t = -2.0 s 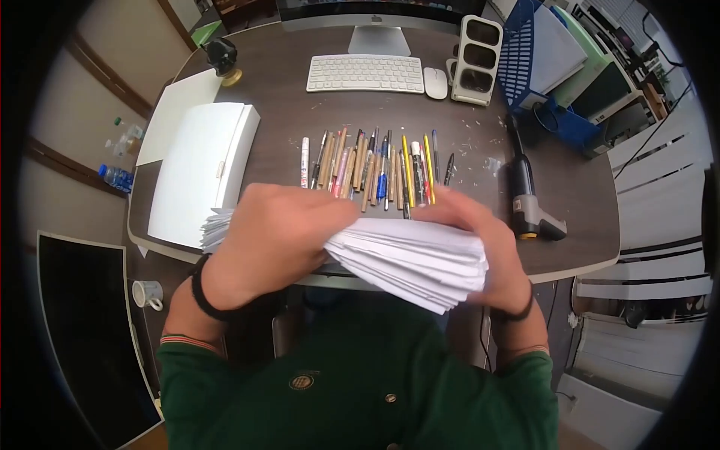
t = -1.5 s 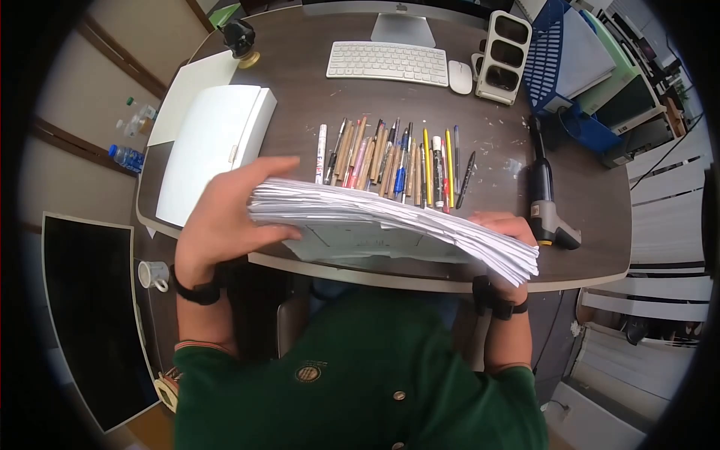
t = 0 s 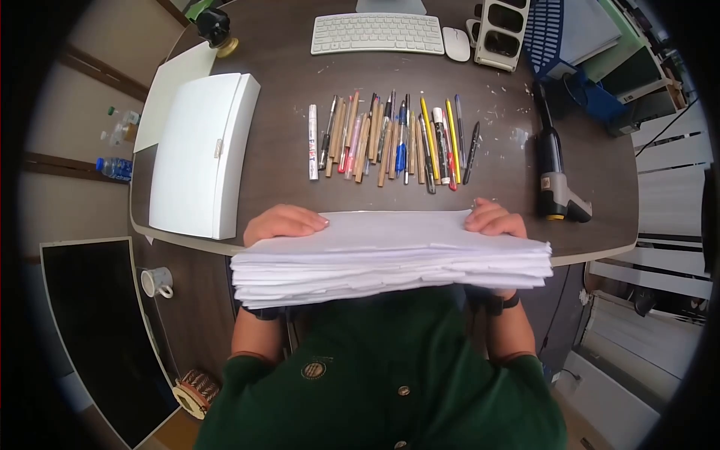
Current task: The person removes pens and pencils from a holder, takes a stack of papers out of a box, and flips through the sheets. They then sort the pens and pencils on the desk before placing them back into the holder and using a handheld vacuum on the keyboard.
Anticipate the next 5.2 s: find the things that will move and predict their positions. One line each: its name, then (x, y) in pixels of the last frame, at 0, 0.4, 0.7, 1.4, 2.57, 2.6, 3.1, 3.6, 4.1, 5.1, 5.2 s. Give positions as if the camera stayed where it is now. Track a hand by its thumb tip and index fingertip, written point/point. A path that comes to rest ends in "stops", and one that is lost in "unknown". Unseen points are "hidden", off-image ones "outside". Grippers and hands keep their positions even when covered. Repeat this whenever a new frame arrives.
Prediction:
stack of white papers: (391, 256) (392, 201) (395, 195) (430, 240) (421, 202) (422, 212) (419, 253) (424, 252) (422, 261) (412, 179) (410, 175)
left hand: (293, 245)/(309, 231) (311, 217)/(305, 186) (326, 199)/(324, 171) (365, 249)/(398, 163) (350, 205)/(363, 186) (351, 211)/(363, 190) (351, 257)/(364, 226) (351, 256)/(362, 226) (348, 263)/(353, 237) (353, 203)/(366, 176) (352, 193)/(365, 168)
right hand: (488, 244)/(488, 235) (504, 207)/(511, 180) (490, 175)/(498, 154) (499, 226)/(508, 190) (480, 212)/(485, 191) (485, 216)/(490, 194) (453, 246)/(467, 222) (466, 242)/(502, 197) (469, 247)/(489, 197) (460, 239)/(456, 194) (456, 230)/(454, 189)

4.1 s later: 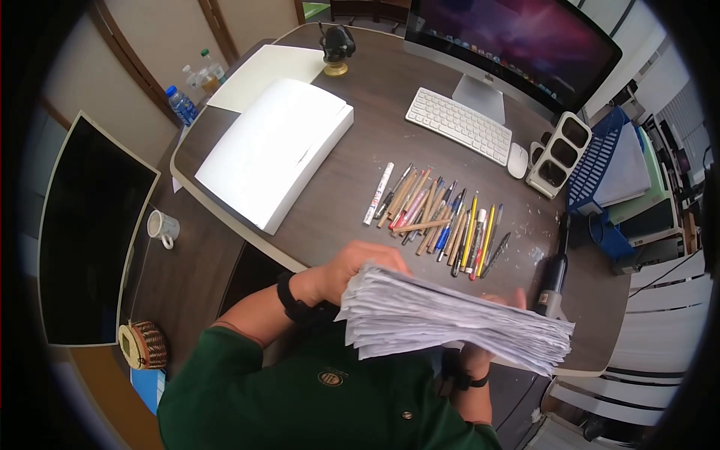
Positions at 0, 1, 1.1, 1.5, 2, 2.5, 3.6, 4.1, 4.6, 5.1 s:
stack of white papers: (444, 319) (459, 258) (458, 254) (482, 262) (463, 254) (463, 263) (290, 143) (273, 172) stops
white plastic document box: (276, 152) (276, 152) (276, 152) (276, 152) (276, 153) (275, 152) hidden (268, 173) (280, 176) (280, 176)
left hand: (391, 300)/(401, 282) (420, 257)/(430, 242) (421, 250)/(431, 236) (282, 173)/(255, 131) (294, 183)/(261, 153) (295, 176)/(273, 156) (229, 132)/(246, 119) (161, 127)/(171, 112) (237, 163)/(220, 151) (256, 173)/(245, 181)
right hand: (480, 320)/(505, 290) (473, 315)/(480, 281) (472, 307)/(480, 277) (498, 307)/(509, 277) (489, 300)/(497, 266) (489, 312)/(497, 275) (348, 162)/(325, 151) (293, 169)/(299, 166) (298, 178)/(304, 175) (292, 169)/(297, 167)

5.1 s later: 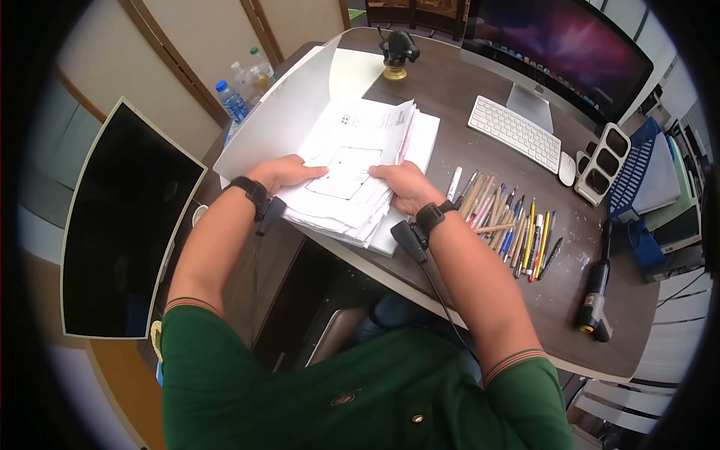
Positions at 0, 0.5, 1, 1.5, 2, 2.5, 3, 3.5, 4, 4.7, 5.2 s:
stack of white papers: (349, 171) (343, 169) (338, 175) (348, 171) (352, 161) (354, 161) (355, 164) (359, 162) (362, 161) (364, 156) (364, 164)
left hand: (327, 170)/(311, 179) (314, 160)/(307, 160) (319, 166)/(312, 163) (322, 156)/(318, 155) (324, 152)/(314, 157) (324, 158)/(308, 161) (329, 162)/(304, 154) (332, 158)/(327, 137) (333, 154)/(327, 132) (330, 162)/(315, 141) (328, 172)/(306, 155)
right hand: (369, 168)/(369, 167) (379, 163)/(379, 164) (363, 166)/(365, 132) (388, 164)/(388, 143) (392, 162)/(392, 143) (371, 197)/(383, 170) (375, 217)/(388, 200) (368, 216)/(386, 198) (365, 217)/(384, 194) (338, 203)/(336, 193) (382, 191)/(374, 168)

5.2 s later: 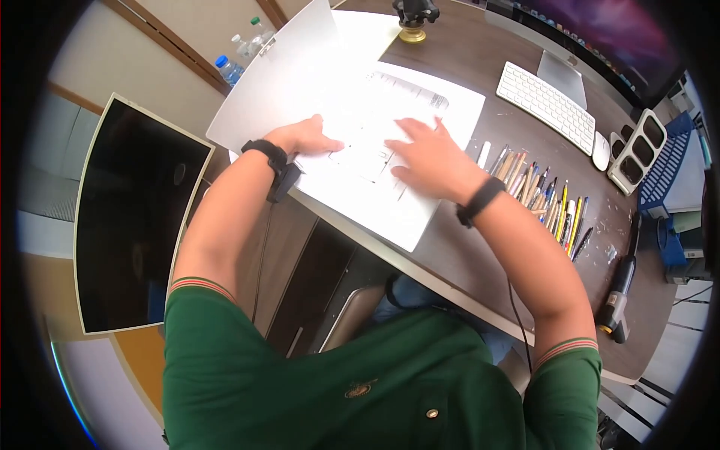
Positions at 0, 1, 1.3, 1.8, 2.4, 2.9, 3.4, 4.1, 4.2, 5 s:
stack of white papers: (380, 137) (394, 141) (393, 145) (398, 148) (401, 145) (401, 144) (408, 148) (408, 148) (408, 148) hidden
white plastic document box: (382, 152) (382, 152) (382, 152) (382, 152) (382, 152) (382, 152) (382, 152) (393, 147) stops
left hand: (340, 147)/(316, 127) (344, 175)/(340, 149) (340, 182)/(339, 148) (358, 159)/(351, 135) (366, 145)/(356, 130) (362, 145)/(350, 131) (382, 178)/(373, 140) (326, 188)/(342, 164) (348, 198)/(370, 180) (387, 219)/(400, 207)
right hand: (401, 170)/(392, 143) (426, 160)/(436, 126) (425, 161)/(436, 128) (426, 161)/(436, 130) (428, 161)/(436, 132) (429, 161)/(436, 133) (430, 161)/(436, 131) (441, 148)/(445, 124) (453, 143)/(456, 120) (463, 149)/(464, 164)

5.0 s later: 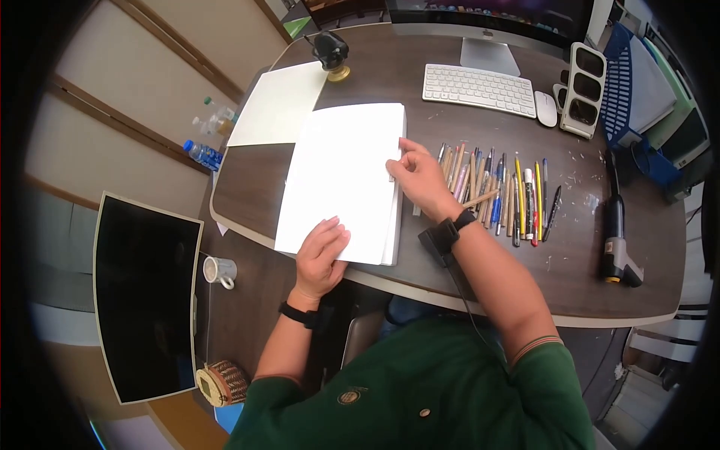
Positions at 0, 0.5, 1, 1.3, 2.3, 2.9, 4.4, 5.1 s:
white plastic document box: (344, 182) (343, 184) (344, 185) (343, 184) (299, 162) (283, 173) (319, 155) (317, 160)
left hand: (344, 246)/(348, 233) (357, 259)/(351, 237) (298, 196)/(297, 195) (301, 203)/(297, 192) (277, 206)/(275, 186) (279, 215)/(269, 202) (271, 157)/(272, 167) (271, 164)/(268, 168)
right hand: (390, 164)/(398, 176) (390, 169)/(405, 176) (380, 175)/(400, 167) (374, 174)/(391, 156) (339, 203)/(354, 142) (342, 219)/(349, 150) (337, 152)/(357, 154) (333, 176)/(363, 154)

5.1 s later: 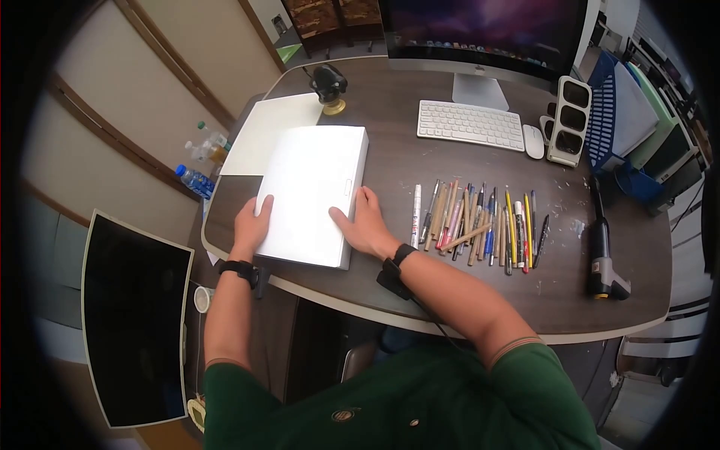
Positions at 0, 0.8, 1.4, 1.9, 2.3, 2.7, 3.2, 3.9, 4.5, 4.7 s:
left hand: (269, 198)/(265, 200) (326, 238)/(310, 197) (445, 252)/(431, 213) (444, 260)/(437, 216) (456, 229)/(453, 197) (457, 206)/(461, 188) (461, 203)/(459, 187) (471, 221)/(478, 203) (464, 217)/(453, 209) (465, 224)/(455, 216)
right hand: (332, 212)/(360, 190) (334, 242)/(354, 204) (470, 266)/(482, 240) (475, 253)/(484, 231) (472, 230)/(482, 210) (477, 221)/(483, 203) (480, 223)/(490, 209) (487, 225)/(493, 217) (476, 229)/(486, 224) (479, 229)/(491, 229)

